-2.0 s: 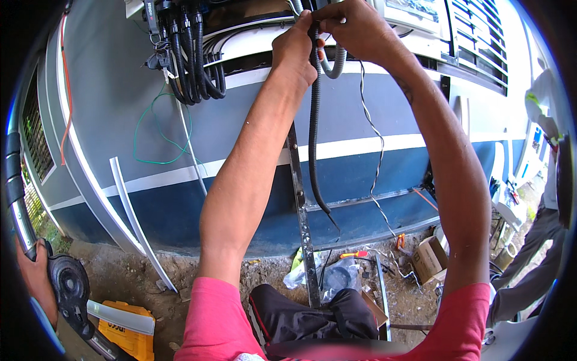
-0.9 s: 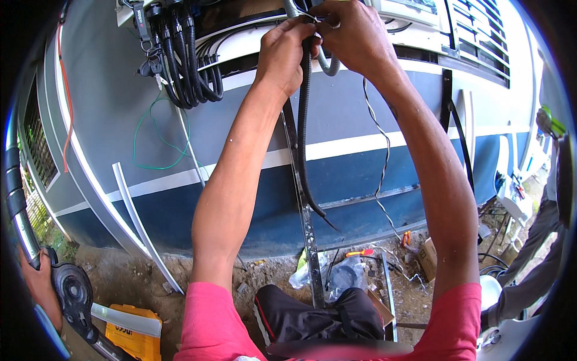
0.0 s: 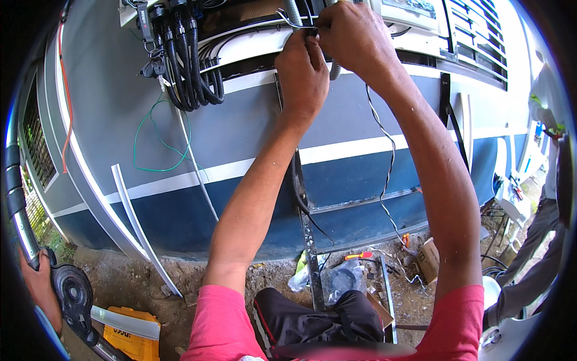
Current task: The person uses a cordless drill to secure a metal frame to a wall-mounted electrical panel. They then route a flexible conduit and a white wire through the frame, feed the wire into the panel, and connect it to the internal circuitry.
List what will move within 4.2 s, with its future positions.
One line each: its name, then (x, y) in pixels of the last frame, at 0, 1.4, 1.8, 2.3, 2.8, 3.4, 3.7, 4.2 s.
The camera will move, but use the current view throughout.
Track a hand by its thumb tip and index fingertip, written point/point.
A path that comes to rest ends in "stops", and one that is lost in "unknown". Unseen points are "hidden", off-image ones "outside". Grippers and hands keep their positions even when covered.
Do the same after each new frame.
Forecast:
black corrugated flexible conduit: (296, 171) (313, 128) (317, 125) (318, 124) (319, 126) (321, 127) (328, 125) (325, 123)
twisted black and white wire: (393, 144) (389, 144) (384, 148) (388, 150) (371, 158) (373, 157) (373, 156) (369, 154)
right hand: (327, 31)/(332, 35) (345, 39)/(331, 34) (342, 39)/(339, 32) (338, 37)/(333, 27) (324, 40)/(336, 27) (323, 40)/(329, 26) (322, 38)/(327, 25) (318, 33)/(320, 28)

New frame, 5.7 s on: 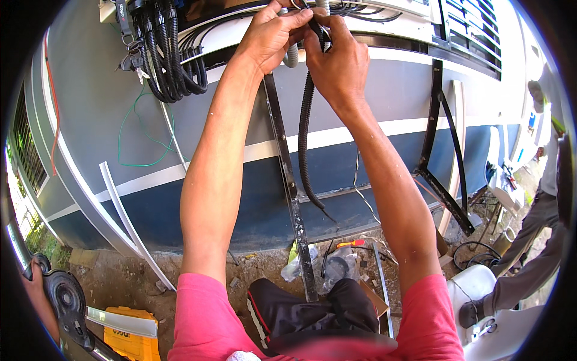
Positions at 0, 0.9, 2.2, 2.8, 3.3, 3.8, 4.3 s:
black corrugated flexible conduit: (305, 110) (346, 102) (343, 102) (344, 104) (342, 106) (332, 108) (339, 108)
twisted black and white wire: (357, 162) (369, 138) (335, 27) (334, 30) (338, 31) (334, 34) (343, 35)
right hand: (309, 32)/(318, 23) (318, 21)/(319, 17) (323, 20)/(321, 9) (321, 26)/(323, 15) (325, 24)/(329, 14) (315, 23)/(319, 13) (324, 20)/(325, 10)

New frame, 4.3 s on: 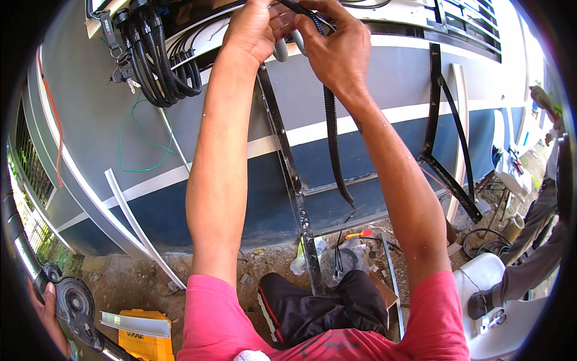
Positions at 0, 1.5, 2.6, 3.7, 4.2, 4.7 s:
black corrugated flexible conduit: (329, 99) (355, 113) (348, 93) (361, 94) (357, 94) (349, 92)
twisted black and white wire: (326, 24) (337, 40) (393, 145) (401, 140) (392, 142) (392, 145)
right hand: (305, 11)/(306, 1) (323, 23)/(316, 7) (318, 14)/(319, 28) (317, 8)/(318, 22) (325, 17)/(327, 35) (328, 11)/(325, 26)

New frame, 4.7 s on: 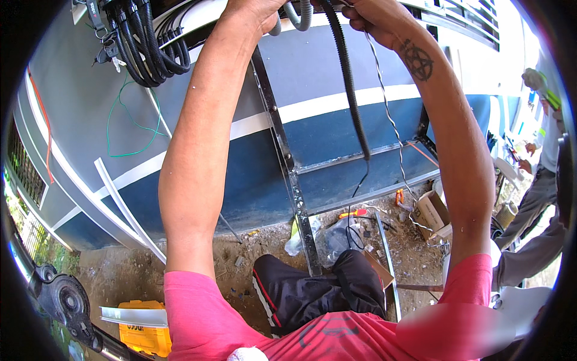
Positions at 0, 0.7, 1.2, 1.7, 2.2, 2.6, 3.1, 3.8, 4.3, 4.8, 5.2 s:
black corrugated flexible conduit: (345, 65) (343, 75) (336, 74) (323, 73) (324, 77) (331, 81) (324, 80) (308, 94) (323, 141) (326, 135) (333, 128)
twisted black and white wire: (390, 119) (365, 116) (361, 113) (362, 112) (361, 115) (365, 119) (357, 113) (353, 129) (349, 157) (339, 163) (349, 165)
left hand: outside outside outside outside outside outside outside outside/(305, 4) (300, 78)/(325, 79) (307, 78)/(329, 77) (315, 72)/(334, 74)
right hand: outside outside/(315, 9) outside/(298, 0) outside outside outside outside (293, 27)/(283, 26) (319, 96)/(304, 108) (327, 123)/(312, 136) (339, 128)/(320, 137)

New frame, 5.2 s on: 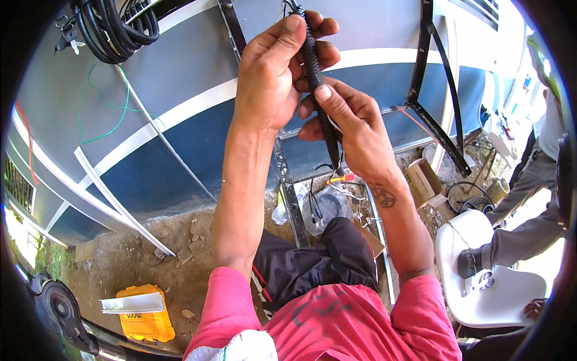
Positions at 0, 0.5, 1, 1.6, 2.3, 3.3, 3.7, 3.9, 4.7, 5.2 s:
black corrugated flexible conduit: (316, 83) (309, 96) (310, 77) (313, 94) (307, 88) (300, 111) (299, 106) (303, 105) (306, 118) (310, 126)
twisted black and white wire: (335, 126) (309, 115) (346, 183) outside (266, 7) (224, 34) (210, 77) (254, 100) (361, 182) (371, 194)
left hand: (291, 20)/(315, 23) (278, 1)/(304, 8) outside (274, 6)/(295, 15) (241, 1)/outside outside (175, 58)/(224, 44) (199, 120)/(251, 96) (223, 52)/(249, 46) (212, 58)/(231, 53)
right hand: (323, 83)/(300, 95) (310, 120)/(298, 131) (313, 90)/(307, 116) (326, 125)/(312, 136) (338, 140)/(323, 144) (341, 160)/(329, 158) (340, 152)/(331, 150) (339, 152)/(329, 148) (339, 152)/(325, 151) (346, 159)/(335, 160)

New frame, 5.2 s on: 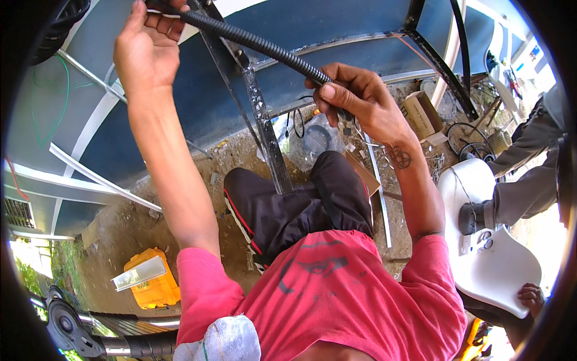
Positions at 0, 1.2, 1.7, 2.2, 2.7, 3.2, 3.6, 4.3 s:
black corrugated flexible conduit: (269, 49) (271, 75) (256, 73) (271, 74) (269, 70) (266, 59) (271, 55) (274, 61)
twisted black and white wire: (361, 135) (296, 104) (149, 75) (171, 112) (313, 96) (318, 89) (408, 161) (401, 167)
left hand: (133, 4)/outside (168, 10)/(206, 12) (138, 34)/(183, 31) (135, 18)/(207, 23) (133, 11)/(181, 18) (118, 14)/(153, 18) (128, 6)/(157, 15) (136, 2)/(144, 13)
right hand: (322, 87)/(310, 90) (314, 123)/(308, 104) (270, 96)/(283, 90) (275, 91)/(281, 86) (311, 101)/(309, 102) (323, 102)/(321, 83) (335, 110)/(327, 93) (344, 120)/(352, 117)

